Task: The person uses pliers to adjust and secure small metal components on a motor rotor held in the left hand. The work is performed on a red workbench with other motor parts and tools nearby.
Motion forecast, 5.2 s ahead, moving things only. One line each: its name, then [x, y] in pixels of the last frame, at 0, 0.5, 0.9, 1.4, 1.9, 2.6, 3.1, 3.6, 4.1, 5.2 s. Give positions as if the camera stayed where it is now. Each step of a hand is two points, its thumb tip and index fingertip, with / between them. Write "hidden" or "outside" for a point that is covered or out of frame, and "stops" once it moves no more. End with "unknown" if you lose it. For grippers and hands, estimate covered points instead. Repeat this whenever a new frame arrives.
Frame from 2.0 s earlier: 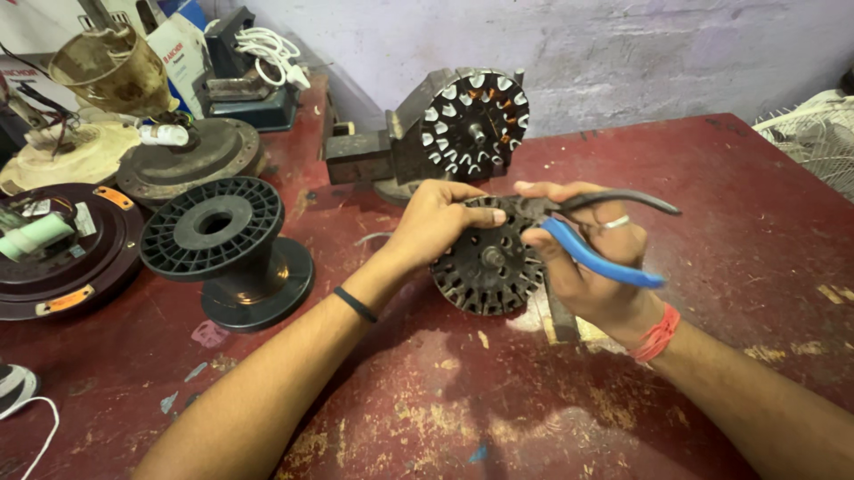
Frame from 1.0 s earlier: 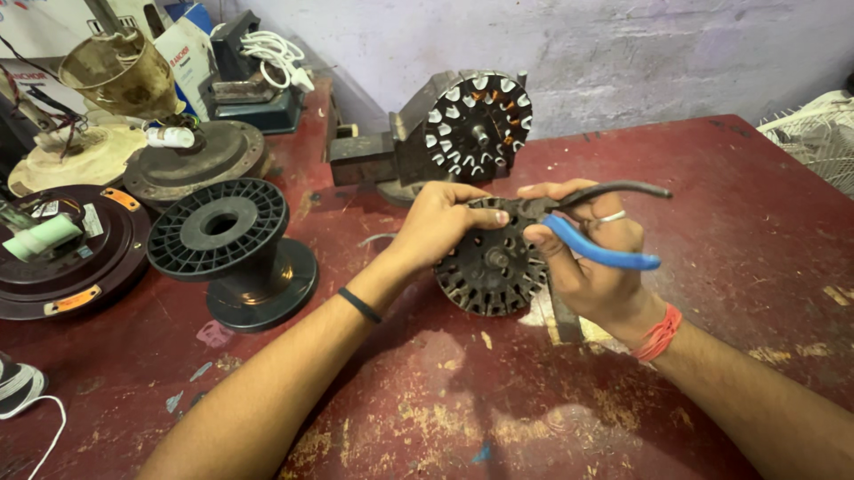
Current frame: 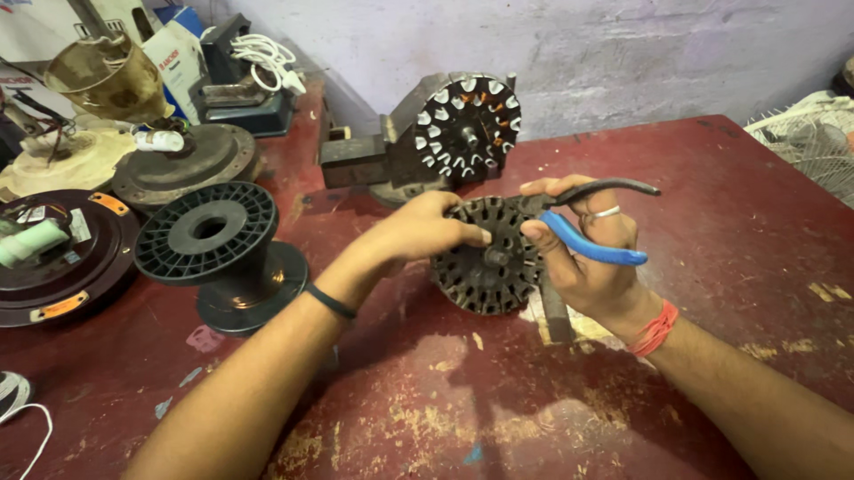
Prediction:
pliers with one blue handle: [574, 216] [580, 224] [571, 226] [618, 243] [593, 232] [593, 229] [580, 228] [565, 228] [564, 223] [557, 229]
left hand: [487, 238]/[476, 230] [486, 232]/[486, 230] [499, 233]/[498, 222] [500, 231]/[499, 223] [497, 229]/[496, 219] [496, 225]/[493, 216] [494, 224]/[492, 215] [490, 230]/[484, 220] [490, 228]/[483, 221] [488, 223]/[480, 215]
right hand: [528, 223]/[551, 190] [532, 236]/[553, 201] [524, 236]/[545, 208] [544, 242]/[575, 202] [545, 243]/[564, 201] [542, 238]/[562, 200] [534, 244]/[537, 220] [520, 242]/[535, 208] [517, 234]/[529, 201] [512, 236]/[518, 202]

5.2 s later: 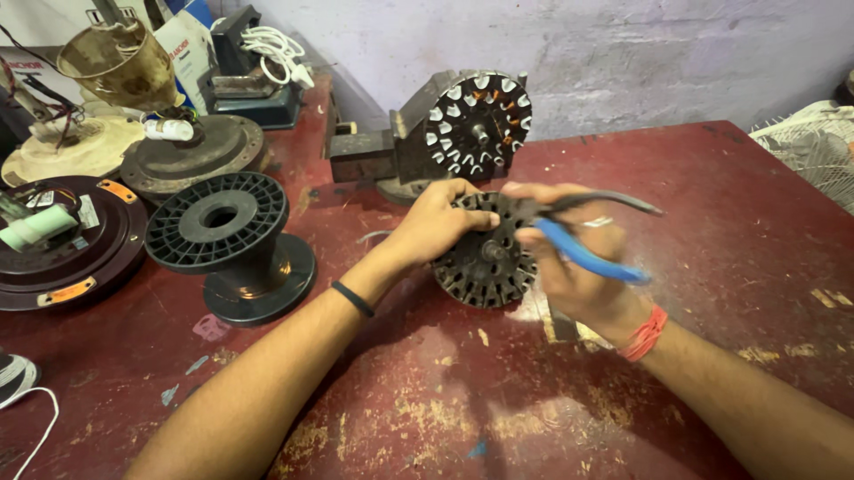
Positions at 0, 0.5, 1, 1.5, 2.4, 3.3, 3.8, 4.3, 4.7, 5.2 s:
pliers with one blue handle: [566, 224] [548, 224] [545, 221] [560, 223] [596, 200] [633, 151] [561, 141] [533, 158] [523, 182] [513, 172]
left hand: [495, 218]/[486, 210] [492, 216]/[491, 206] [491, 214]/[491, 206] [492, 212]/[488, 207] [485, 194]/[479, 200] [488, 201]/[477, 203] stops
right hand: [520, 231]/[528, 197] [511, 238]/[528, 202] [505, 234]/[524, 199] [513, 227]/[533, 192] [553, 206]/[574, 175] [624, 141]/[622, 107] [556, 147]/[569, 70] [527, 164]/[542, 118] [506, 179]/[513, 149] [515, 165]/[498, 139]

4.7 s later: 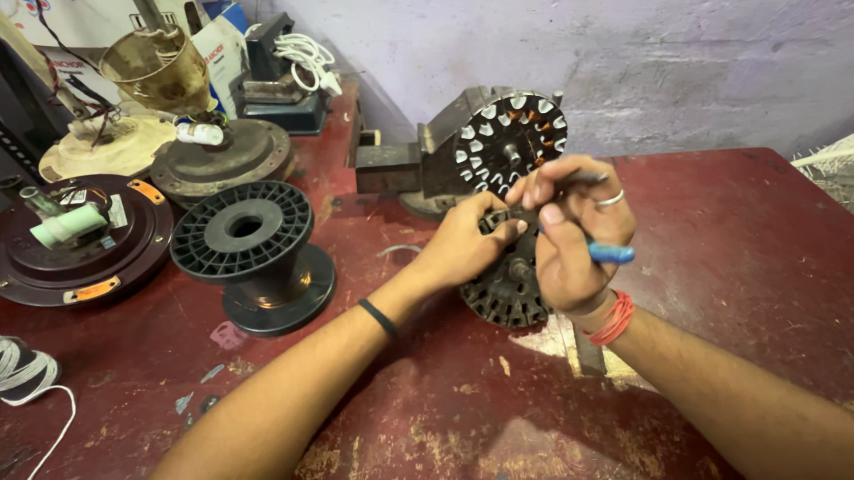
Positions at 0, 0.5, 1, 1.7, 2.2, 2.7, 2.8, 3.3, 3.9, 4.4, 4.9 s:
pliers with one blue handle: [567, 213] [555, 201] [606, 177] [621, 233] [624, 236] [638, 198] [638, 191] [599, 213] [600, 226] [607, 221] [592, 217]
left hand: [522, 225]/[505, 222] [524, 230]/[506, 223] [517, 219]/[507, 222] [510, 211]/[506, 225] [509, 222]/[507, 221] stops
right hand: [549, 209]/[559, 179] [557, 194]/[541, 167] [609, 156]/[638, 115] [608, 207]/[617, 190] [604, 267]/[605, 215] [588, 218]/[619, 187] [600, 211]/[639, 144] [556, 234]/[566, 227] [558, 225]/[608, 187] [564, 224]/[624, 185] [559, 226]/[608, 180]

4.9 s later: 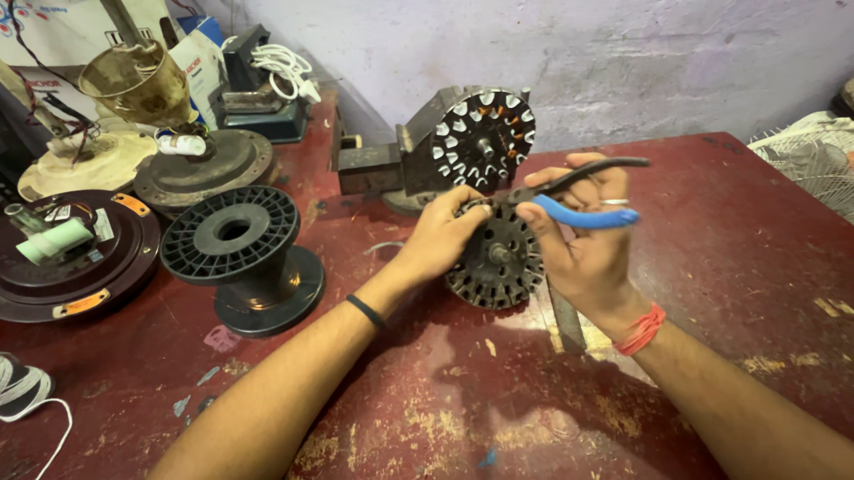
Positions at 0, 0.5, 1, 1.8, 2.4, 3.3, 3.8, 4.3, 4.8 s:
pliers with one blue handle: [558, 199] [576, 202] [593, 184] [600, 217] [578, 212] [554, 221] [552, 225] [546, 224] [544, 225]
left hand: [486, 209]/[485, 210] [488, 215]/[481, 210] [502, 217]/[493, 218] [493, 231]/[490, 227] stops
right hand: [528, 210]/[570, 163] [540, 211]/[587, 161] [557, 200]/[602, 150] [521, 227]/[527, 217] [542, 220]/[568, 187] [513, 231]/[515, 220] [515, 235]/[542, 201] [512, 235]/[533, 202] [512, 233]/[531, 201]

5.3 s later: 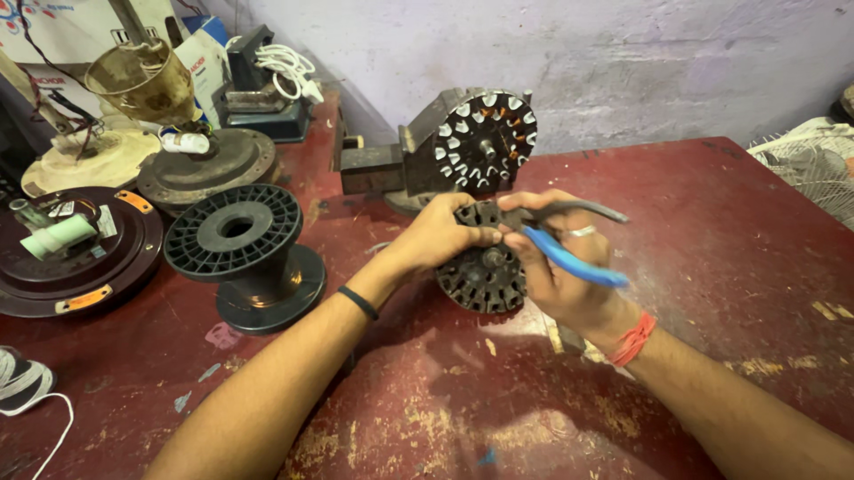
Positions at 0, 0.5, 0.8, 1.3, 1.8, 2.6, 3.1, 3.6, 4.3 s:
pliers with one blue handle: [547, 231] [551, 239] [533, 227] [563, 235] [587, 228] [605, 184] [562, 130] [552, 160] [548, 176]
right hand: [511, 233]/[528, 201] [511, 236]/[529, 201] [501, 236]/[515, 206] [525, 232]/[539, 200] [540, 224]/[561, 191] [592, 177]/[610, 141] [564, 123]/[583, 73] [544, 155]/[583, 124] [529, 135]/[554, 147]

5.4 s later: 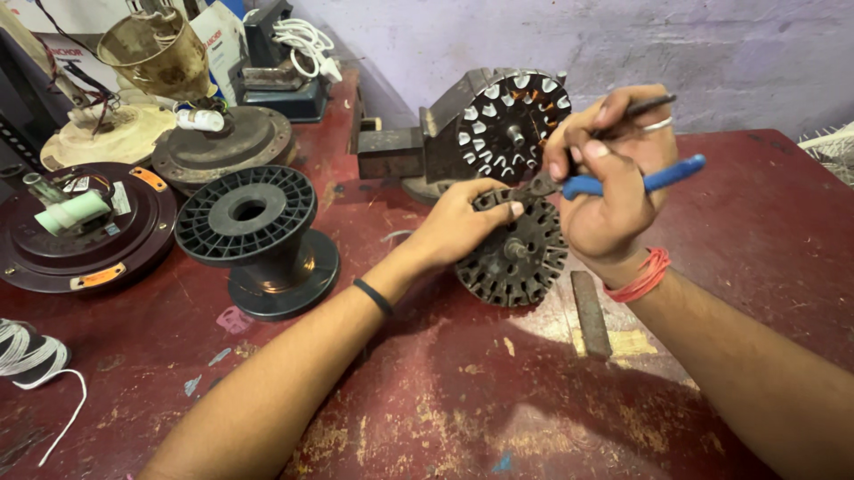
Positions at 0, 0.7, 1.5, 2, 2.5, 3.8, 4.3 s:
pliers with one blue handle: [591, 165] [565, 155] [566, 155] [583, 211] [636, 206] [625, 209] [600, 205]
right hand: [599, 143]/[612, 125] [530, 164]/[550, 123] [545, 194]/[545, 136] [549, 219]/[571, 183] [594, 207]/[626, 174] [576, 203]/[612, 173] [551, 209]/[561, 187]

